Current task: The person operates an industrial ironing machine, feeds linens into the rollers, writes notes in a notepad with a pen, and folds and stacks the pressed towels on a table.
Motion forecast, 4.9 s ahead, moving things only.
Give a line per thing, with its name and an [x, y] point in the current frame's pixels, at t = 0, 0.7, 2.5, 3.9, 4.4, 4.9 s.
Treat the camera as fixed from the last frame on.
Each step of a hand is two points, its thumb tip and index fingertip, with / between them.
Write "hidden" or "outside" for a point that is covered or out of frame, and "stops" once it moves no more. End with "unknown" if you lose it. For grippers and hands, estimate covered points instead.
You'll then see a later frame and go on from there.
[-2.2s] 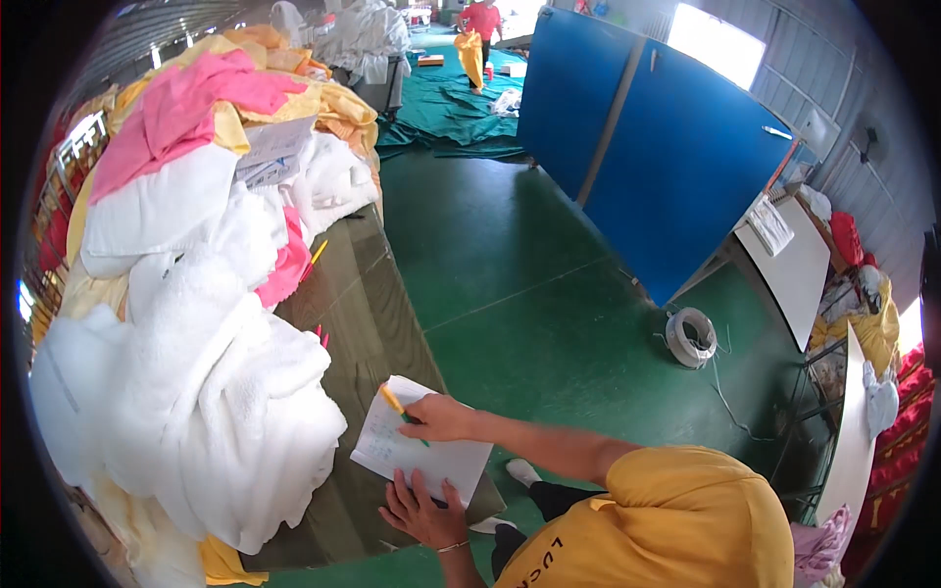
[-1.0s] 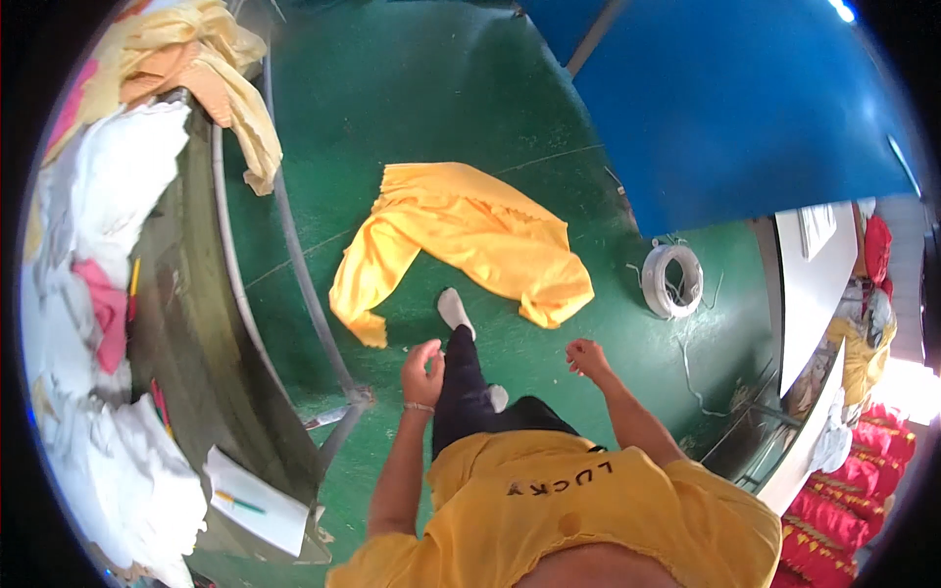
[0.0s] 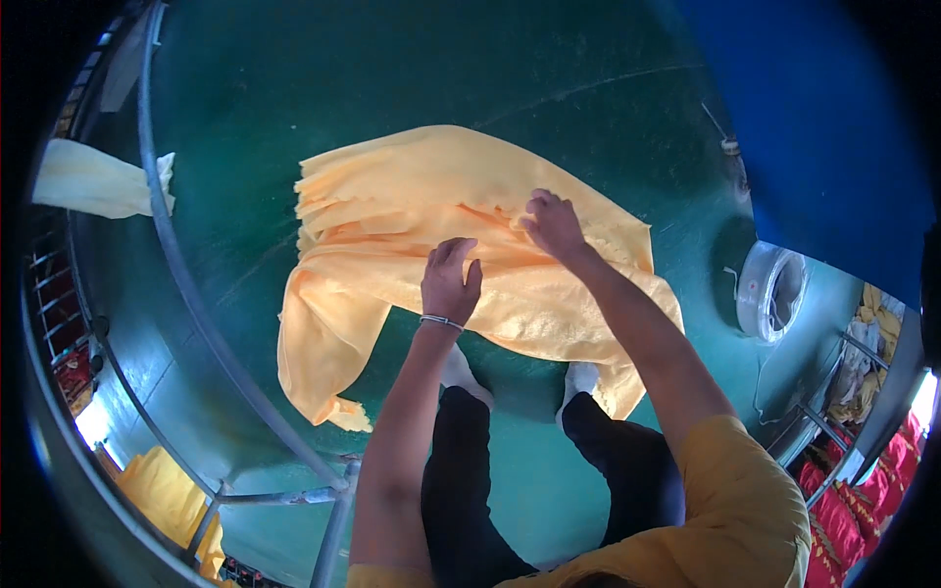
long yellow cloth: [470, 243] [408, 265] outside [358, 551] stops
left hand: [474, 263]/[472, 241] [503, 366]/[517, 329] outside outside unknown
right hand: [527, 221]/[529, 218] [547, 392]/[544, 378] outside outside outside [715, 559]/[715, 553]

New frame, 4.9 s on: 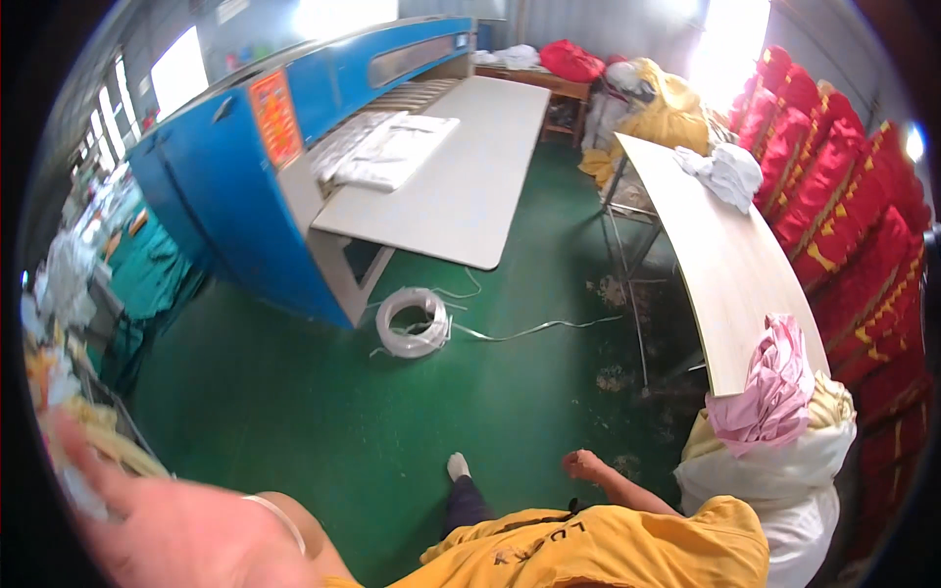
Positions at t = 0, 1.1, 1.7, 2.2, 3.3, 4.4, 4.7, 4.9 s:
white towel with gold lettering: [397, 150] [397, 150] [412, 149] [451, 152] [454, 155] [435, 225] stops
white towel with small gold characters: [344, 141] [344, 141] [344, 141] [344, 141] [344, 141] [413, 145] [457, 127] [460, 127]
right hand: [569, 469]/[567, 467] [561, 169]/[560, 175] [461, 135]/[464, 135] [504, 153]/[499, 156] [442, 129]/[436, 133] [455, 175]/[445, 174] [500, 140]/[499, 147] [491, 121]/[486, 121]

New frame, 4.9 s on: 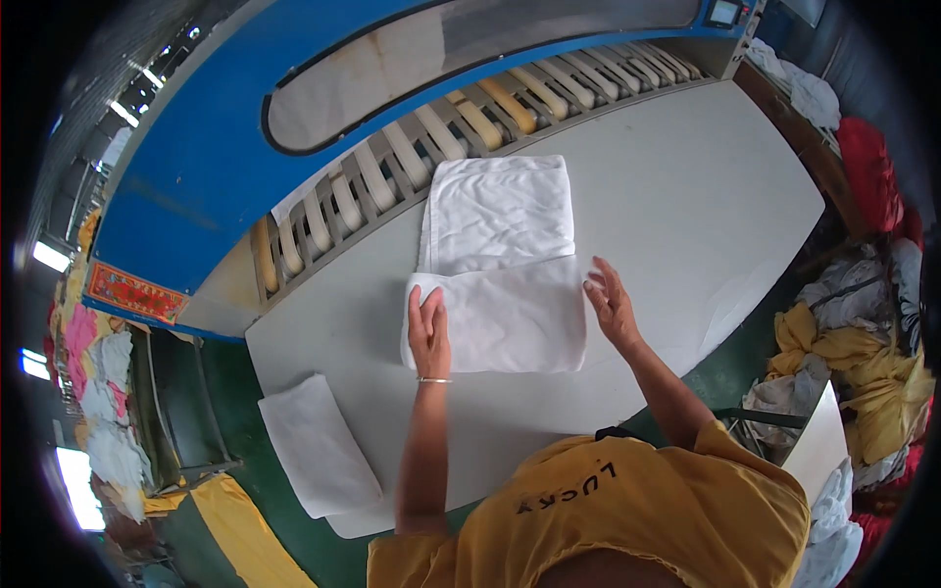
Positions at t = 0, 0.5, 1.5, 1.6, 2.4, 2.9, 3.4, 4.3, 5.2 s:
white towel with small gold characters: [497, 272] [515, 272] [286, 444] [293, 448] [320, 453] stops
white plastic tying string: [532, 416] [532, 416] [532, 416] [532, 416] [532, 416] [532, 416] [532, 416] [482, 516] [483, 508]
left hand: [440, 322]/[425, 299] [438, 357]/[427, 332] [342, 500]/[337, 498] [346, 490]/[343, 489] [386, 497]/[397, 505] [391, 563]/[391, 559] [420, 546]/[418, 542] [399, 557]/[395, 550] [408, 559]/[406, 557]
right hand: [583, 297]/[582, 276] [604, 319]/[596, 299] [284, 365]/[278, 340] [291, 375]/[283, 352] [316, 445]/[295, 432] [371, 576]/[376, 573] [455, 457]/[460, 454] [372, 538]/[376, 545] [441, 544]/[441, 545]

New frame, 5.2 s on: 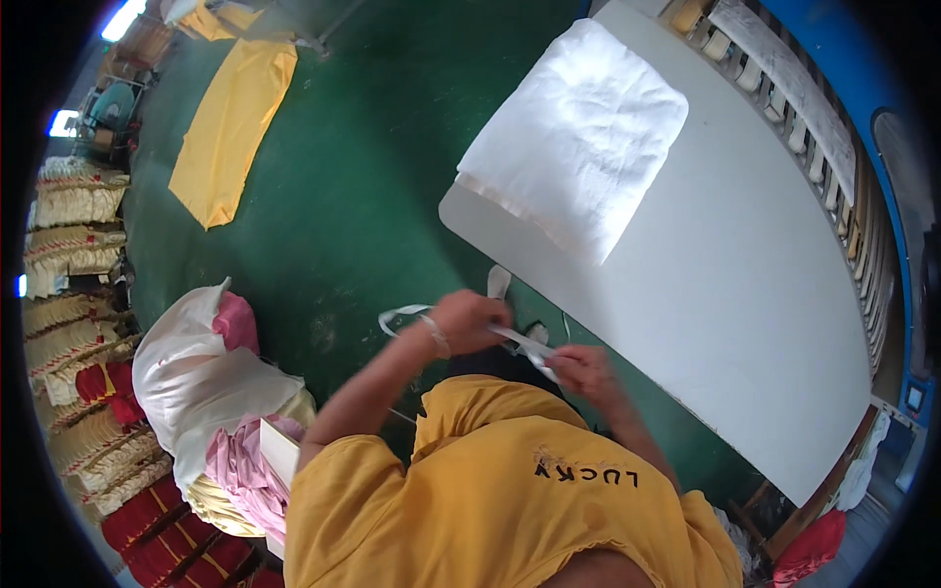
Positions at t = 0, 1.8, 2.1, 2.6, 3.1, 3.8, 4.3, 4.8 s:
plain white towel: [794, 88] [794, 88] [794, 88] [830, 170] [819, 244] [809, 286] [733, 204] [581, 121]
white plastic tying string: [515, 338] [604, 273] [569, 289] stops
left hand: [504, 332]/[498, 326] [580, 99]/[590, 71] [612, 349]/[623, 312] [775, 288]/[797, 273] [729, 319]/[733, 311] [730, 264]/[741, 276] [691, 231]/[666, 213] [525, 186]/[493, 191]
right hand: [568, 361]/[554, 358] [726, 271]/[723, 272] [814, 296]/[809, 292] [810, 261]/[805, 260] [821, 314]/[815, 303] [856, 294]/[844, 274] [800, 181]/[794, 170] [721, 162]/[727, 153]

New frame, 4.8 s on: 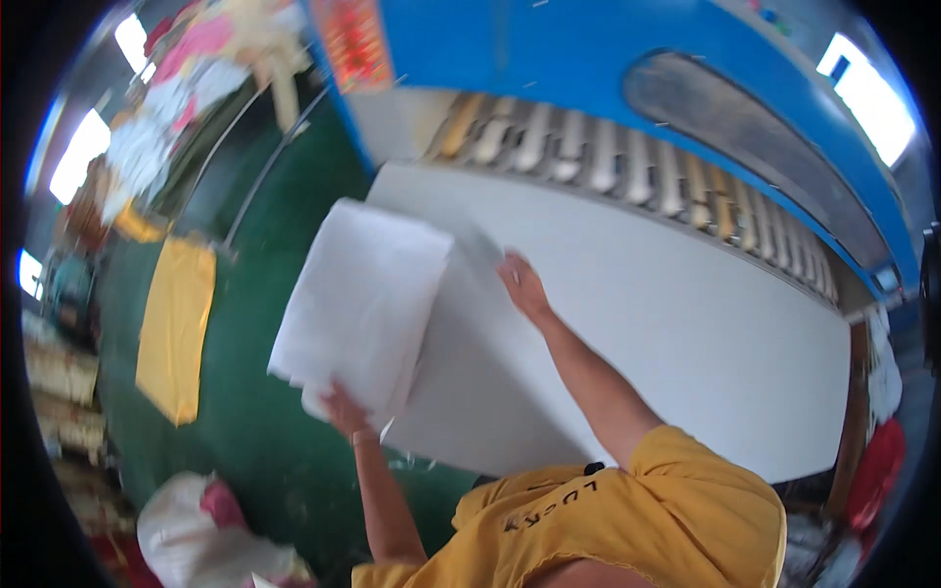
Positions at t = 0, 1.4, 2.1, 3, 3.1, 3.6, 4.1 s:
white towel with oval yellow logo: hidden [740, 188] [740, 188] [683, 230] [677, 253] [670, 337] [659, 363]
left hand: [337, 379]/[331, 384] [585, 388]/[586, 368] [588, 391]/[587, 370] [667, 336]/[679, 322] [667, 373]/[682, 357] [595, 383]/[585, 380] [589, 436]/[596, 441]
right hand: [498, 269]/[508, 253] [693, 326]/[685, 331] [721, 229]/[702, 236] [689, 354]/[684, 349] [694, 378]/[686, 372] [719, 313]/[707, 316] [711, 357]/[703, 364]

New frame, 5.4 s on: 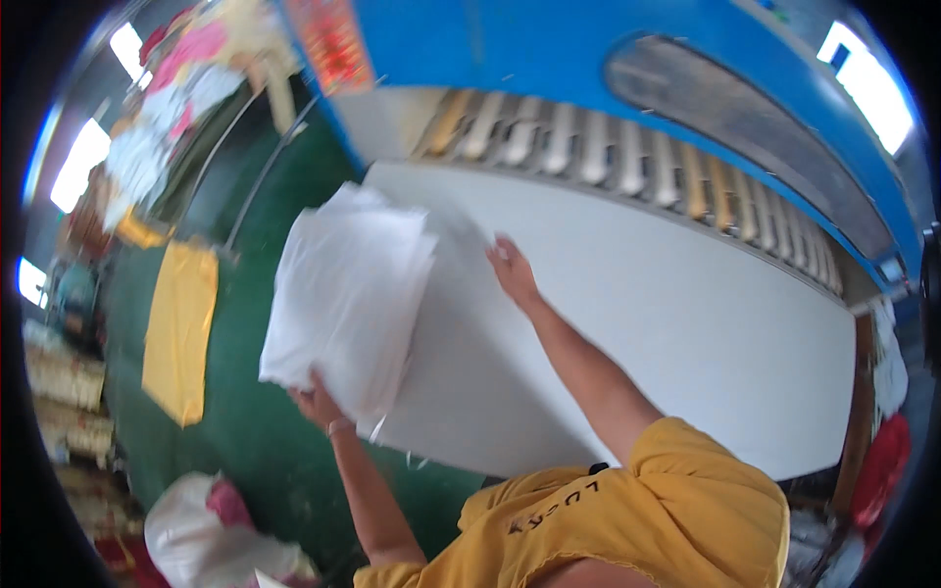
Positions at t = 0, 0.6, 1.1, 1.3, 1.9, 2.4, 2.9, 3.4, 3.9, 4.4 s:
white towel with gold lettering: hidden hidden [724, 153] [724, 153] [694, 280] [633, 313] [629, 341] [424, 273] [362, 291] [395, 319]
left hand: [313, 369]/[299, 367] [633, 386]/[639, 361] [635, 381]/[640, 357] [635, 385]/[638, 362] [660, 397]/[680, 382] [617, 410]/[600, 404] [535, 353]/[535, 351] [358, 349]/[335, 337] [314, 350]/[303, 351] [580, 427]/[583, 416]
right hand: [486, 253]/[498, 242] [697, 386]/[690, 388] [718, 257]/[711, 258] [711, 207]/[704, 212] [716, 372]/[700, 373] [707, 333]/[708, 333] [710, 290]/[704, 285] [518, 183]/[513, 160] [406, 224]/[418, 197] [688, 389]/[693, 373]

